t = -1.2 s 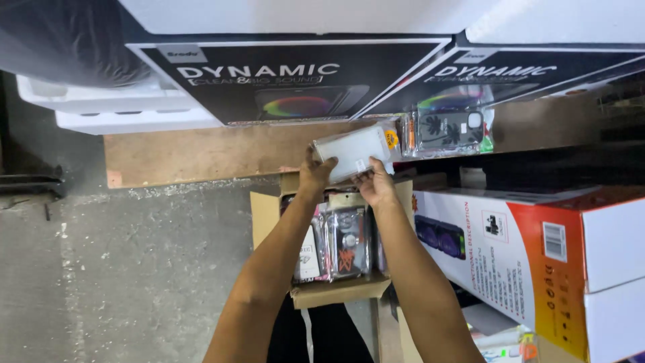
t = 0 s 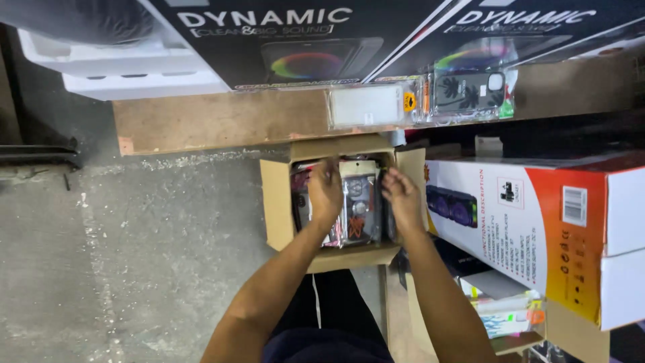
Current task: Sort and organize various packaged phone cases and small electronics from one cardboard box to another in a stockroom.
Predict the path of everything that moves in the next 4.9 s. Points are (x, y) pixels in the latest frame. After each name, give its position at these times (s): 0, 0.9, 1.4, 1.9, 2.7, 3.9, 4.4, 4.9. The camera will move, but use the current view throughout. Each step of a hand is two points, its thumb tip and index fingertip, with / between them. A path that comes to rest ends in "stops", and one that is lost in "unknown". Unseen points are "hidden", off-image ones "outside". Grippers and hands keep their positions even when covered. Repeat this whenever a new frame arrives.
bunch of packaged printed phone cases (purple and black): (360, 207) (357, 214) (356, 212) (354, 216) (346, 214) (360, 239) (359, 231) (384, 126)
left hand: (336, 170)/(338, 162) (347, 223)/(349, 218) (348, 231)/(345, 216) (340, 224)/(341, 214) (341, 222)/(331, 212) (360, 253)/(347, 214) (364, 236)/(350, 219) (367, 144)/(329, 130)
right hand: (391, 178)/(392, 170) (367, 235)/(371, 221) (380, 225)/(396, 208) (383, 224)/(386, 224) (357, 214)/(362, 217) (357, 250)/(362, 233) (364, 232)/(370, 221) (396, 128)/(387, 131)

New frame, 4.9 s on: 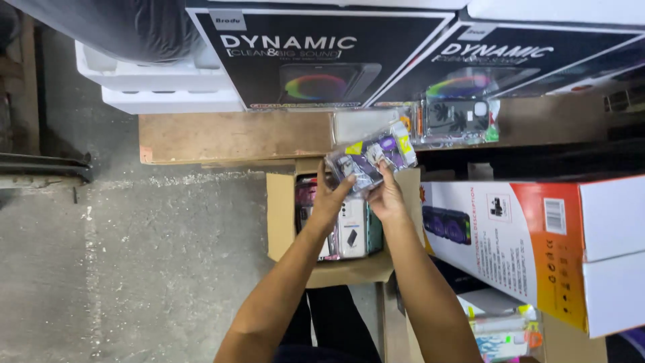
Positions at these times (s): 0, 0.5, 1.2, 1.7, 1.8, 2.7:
bunch of packaged printed phone cases (purple and black): (371, 159) (369, 120) (371, 123) (366, 130) stops
white phone case pack with pink header: (307, 210) (307, 210) (307, 210) (307, 210) (297, 229) (280, 233)
left hand: (357, 175)/(322, 160) (353, 125)/(330, 113) (341, 130)/(328, 113) (302, 225)/(297, 207) (304, 239)/(293, 226) (303, 236)/(295, 233)
right hand: (384, 161)/(376, 163) (389, 129)/(383, 138) (389, 136)/(387, 142) (341, 215)/(342, 213) (325, 231)/(328, 225) (302, 233)/(315, 229)

